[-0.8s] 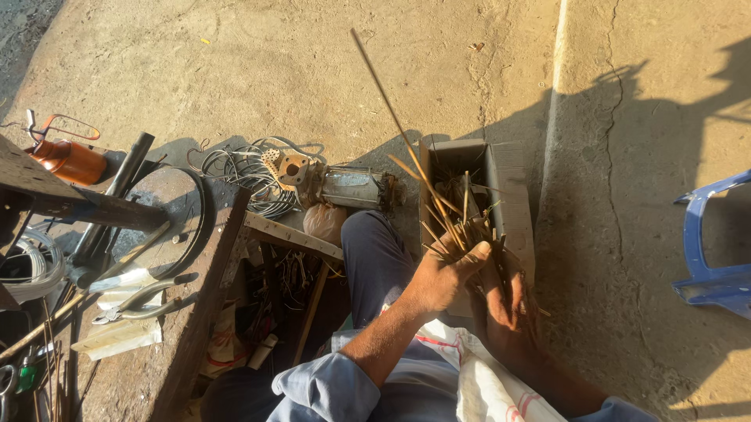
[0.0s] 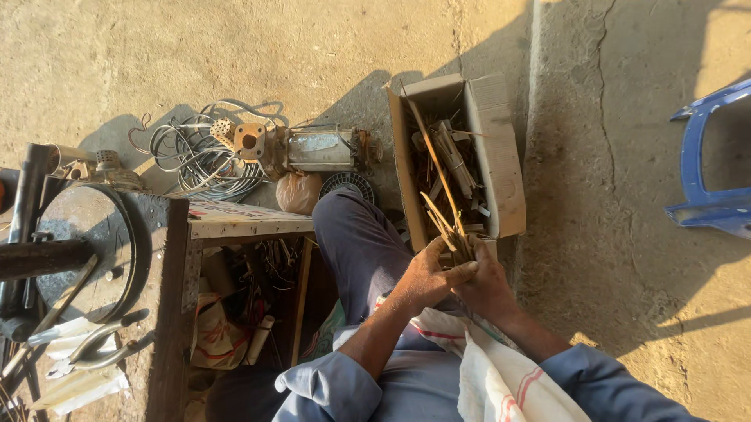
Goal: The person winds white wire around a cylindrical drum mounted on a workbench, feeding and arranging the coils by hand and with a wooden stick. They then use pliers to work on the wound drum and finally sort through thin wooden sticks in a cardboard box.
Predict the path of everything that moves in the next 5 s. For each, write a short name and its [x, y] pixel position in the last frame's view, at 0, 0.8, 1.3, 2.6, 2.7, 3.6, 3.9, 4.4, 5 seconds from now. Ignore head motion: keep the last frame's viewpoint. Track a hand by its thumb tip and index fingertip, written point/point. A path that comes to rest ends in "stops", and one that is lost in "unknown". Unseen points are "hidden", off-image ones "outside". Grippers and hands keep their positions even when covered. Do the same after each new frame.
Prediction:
bundle of thin wooden sticks: [453, 232] [446, 138] [440, 165] [439, 146] [437, 146] [444, 157] [454, 172] [441, 177] [436, 201]
left hand: [478, 262]/[469, 239] [207, 205]/[184, 189] [202, 227]/[190, 213] [204, 235]/[194, 220] [201, 242]/[191, 227] [209, 214]/[199, 196] [214, 209]/[201, 188] [217, 190]/[198, 166] [280, 197]/[274, 180]
right hand: [441, 263]/[458, 221] [444, 145]/[473, 110] [410, 200]/[455, 197] [421, 185]/[451, 162] [422, 184]/[452, 159] [440, 192]/[449, 181] [452, 203]/[465, 171] [437, 197]/[429, 174] [422, 211]/[421, 189]

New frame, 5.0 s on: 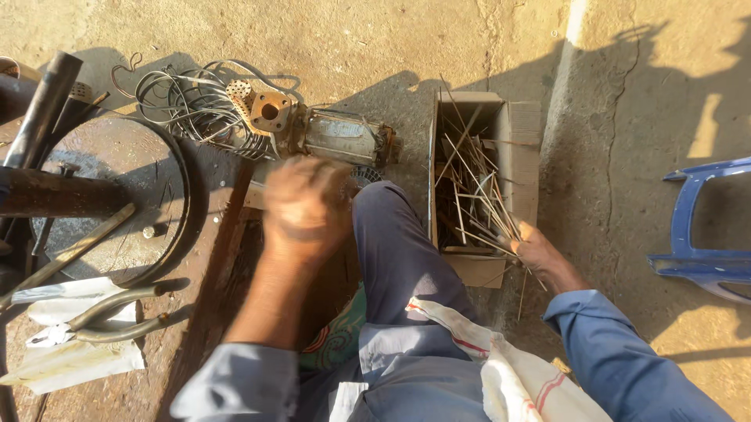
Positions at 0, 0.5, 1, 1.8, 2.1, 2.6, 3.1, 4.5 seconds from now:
bundle of thin wooden sticks: [493, 217] [497, 207] [512, 208] [552, 218] [558, 223] [554, 222] [559, 221] [588, 223]
long thin wooden stick: hidden [462, 186] [465, 177] [393, 170] [629, 186] [648, 170] [436, 103] [489, 123]
left hand: [357, 184]/[357, 164] [471, 221]/[471, 204] [465, 213]/[464, 192] [352, 319]/[361, 317] [406, 302]/[417, 294] [506, 264]/[500, 247] [466, 190]/[475, 188] [507, 263]/[505, 249]
right hand: [477, 224]/[474, 202] [478, 217]/[479, 191] [501, 221]/[506, 198] [546, 223]/[535, 189] [557, 255]/[545, 231] [545, 263]/[546, 208] [544, 263]/[552, 205] [553, 255]/[599, 218]

